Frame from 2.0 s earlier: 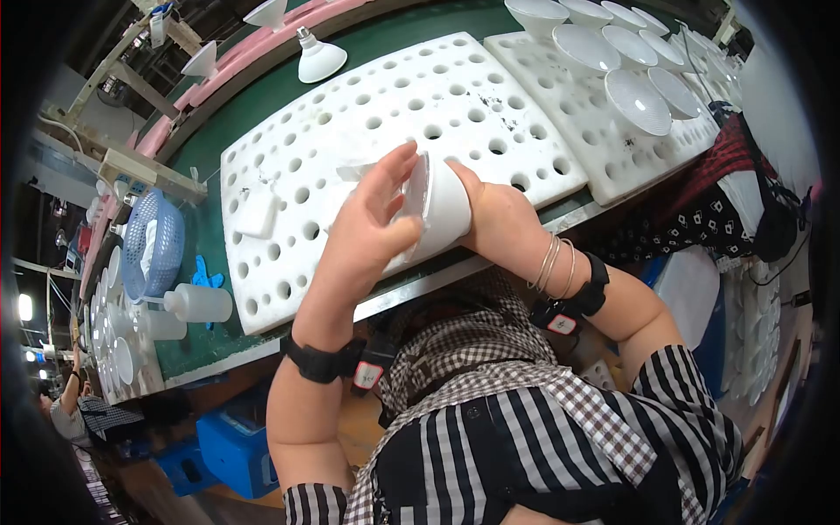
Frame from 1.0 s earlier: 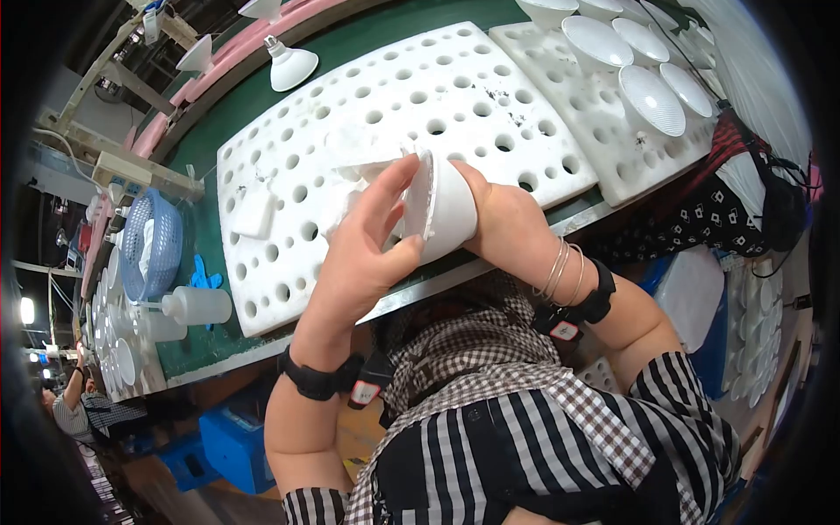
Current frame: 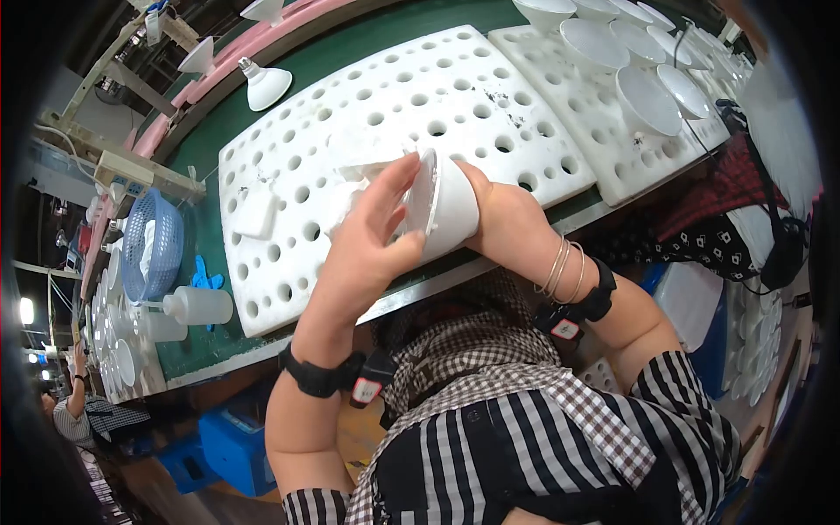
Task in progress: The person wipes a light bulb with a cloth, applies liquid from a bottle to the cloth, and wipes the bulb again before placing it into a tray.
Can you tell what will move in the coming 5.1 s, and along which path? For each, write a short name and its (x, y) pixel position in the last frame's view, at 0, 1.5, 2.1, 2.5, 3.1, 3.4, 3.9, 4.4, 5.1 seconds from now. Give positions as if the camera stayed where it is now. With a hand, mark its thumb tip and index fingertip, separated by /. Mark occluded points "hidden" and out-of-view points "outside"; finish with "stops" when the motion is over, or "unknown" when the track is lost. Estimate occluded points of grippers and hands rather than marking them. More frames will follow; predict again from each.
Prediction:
white cone-shaped light bulb: (444, 206) (445, 199) (464, 188) (463, 197) (463, 196) (462, 196) (463, 202) (458, 211) (462, 199)
left hand: (425, 236)/(410, 159) (434, 248)/(420, 174) (426, 242)/(430, 173) (422, 238)/(427, 188) (427, 240)/(431, 188) (427, 240)/(432, 188) (427, 221)/(437, 175) (423, 254)/(436, 184) (420, 244)/(430, 182)
right hand: (462, 222)/(459, 164) (463, 221)/(464, 160) (478, 243)/(454, 177) (487, 235)/(472, 157) (485, 235)/(470, 174) (485, 234)/(469, 175) (482, 238)/(469, 166) (484, 243)/(467, 176) (483, 236)/(467, 184)

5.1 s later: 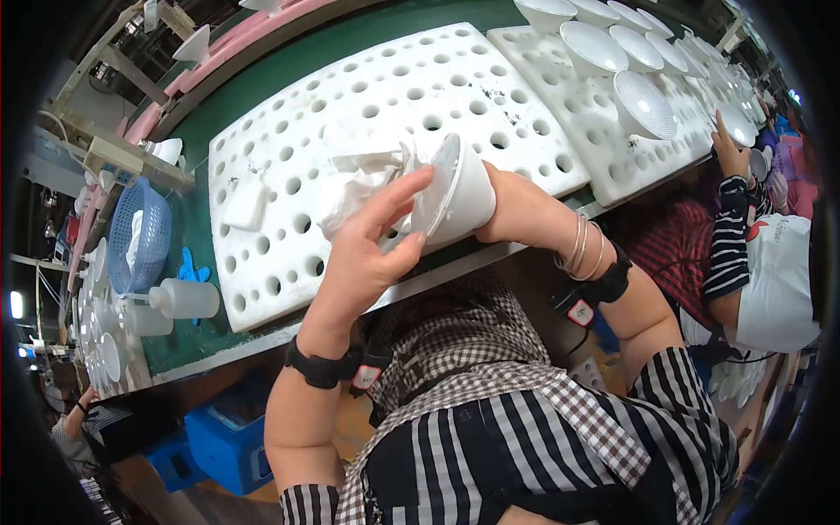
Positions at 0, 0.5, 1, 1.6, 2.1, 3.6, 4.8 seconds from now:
white cone-shaped light bulb: (458, 194) (457, 193) (458, 192) (459, 192) (457, 191) (457, 187) (454, 232)
left hand: (415, 237)/(427, 175) (418, 232)/(431, 163) (420, 227)/(435, 157) (428, 222)/(436, 146) (425, 228)/(425, 152) (435, 226)/(430, 118) (436, 254)/(431, 166)
right hand: (477, 232)/(462, 180) (476, 234)/(457, 180) (475, 229)/(457, 177) (477, 234)/(459, 180) (475, 233)/(458, 180) (474, 211)/(468, 125) (475, 232)/(465, 171)

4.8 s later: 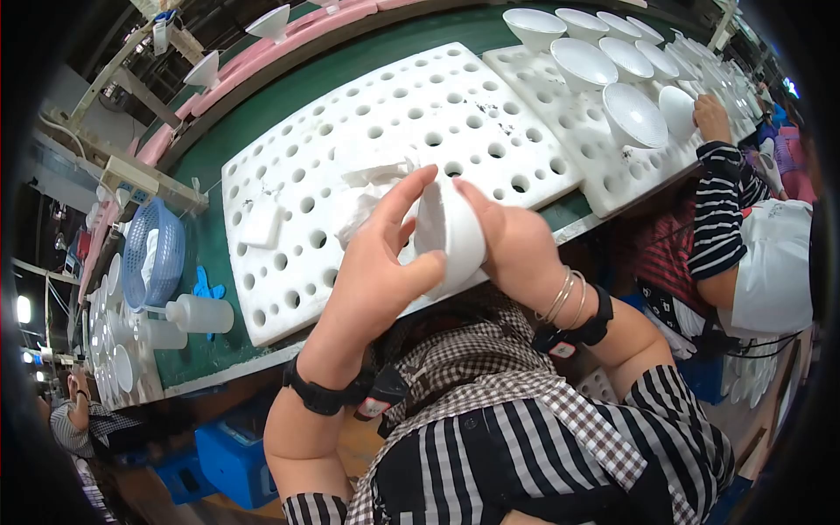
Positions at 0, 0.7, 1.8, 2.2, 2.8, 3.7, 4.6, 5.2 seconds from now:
white cone-shaped light bulb: (453, 236) (447, 192) (448, 192) (450, 195) (451, 200) (454, 197) (453, 207) (454, 212)
left hand: (435, 254)/(429, 176) (427, 200)/(424, 144) (422, 223)/(420, 158) (438, 166)/(435, 117) (438, 176)/(434, 127) (440, 181)/(427, 128) (440, 202)/(435, 138) (439, 208)/(439, 142)
right hand: (475, 238)/(461, 180) (471, 206)/(457, 148) (468, 203)/(459, 150) (468, 206)/(457, 153) (471, 210)/(459, 154) (476, 216)/(466, 151) (470, 218)/(463, 155) (477, 219)/(463, 158)

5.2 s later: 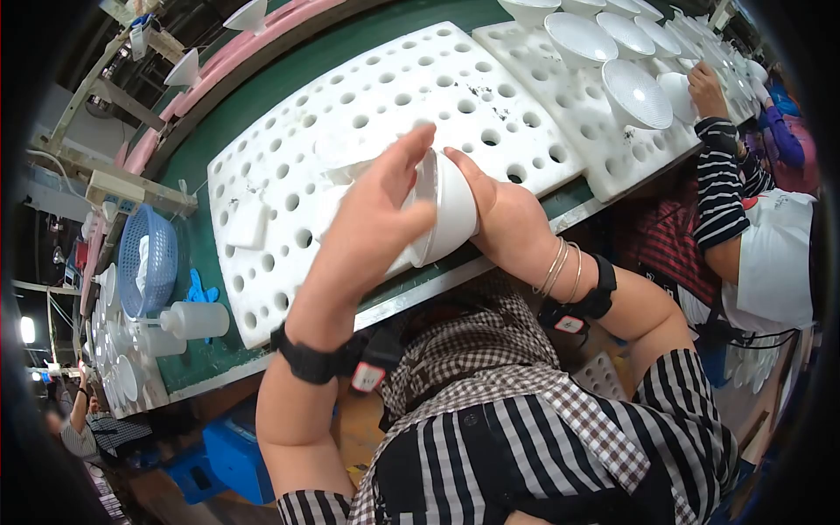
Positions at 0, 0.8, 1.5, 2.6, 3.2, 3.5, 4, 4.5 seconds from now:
white cone-shaped light bulb: (445, 209) (444, 214) (445, 214) (458, 206) (456, 232) (435, 253) (452, 217) (455, 200)
white wiping cloth: (340, 182) (340, 182) hidden (432, 212) (428, 217) (421, 181) (438, 205) (336, 260)
left hand: (426, 209)/(426, 133) (430, 185)/(428, 115) (421, 151)/(406, 100) (411, 229)/(429, 196) (402, 268)/(403, 216) (411, 140)/(418, 146) (415, 267)/(455, 240) (339, 284)/(332, 246)
right hand: (470, 213)/(453, 148) (466, 214)/(451, 151) (471, 219)/(459, 152) (452, 225)/(446, 169) (446, 227)/(443, 166) (454, 266)/(438, 213) (464, 239)/(445, 192) (480, 240)/(470, 196)

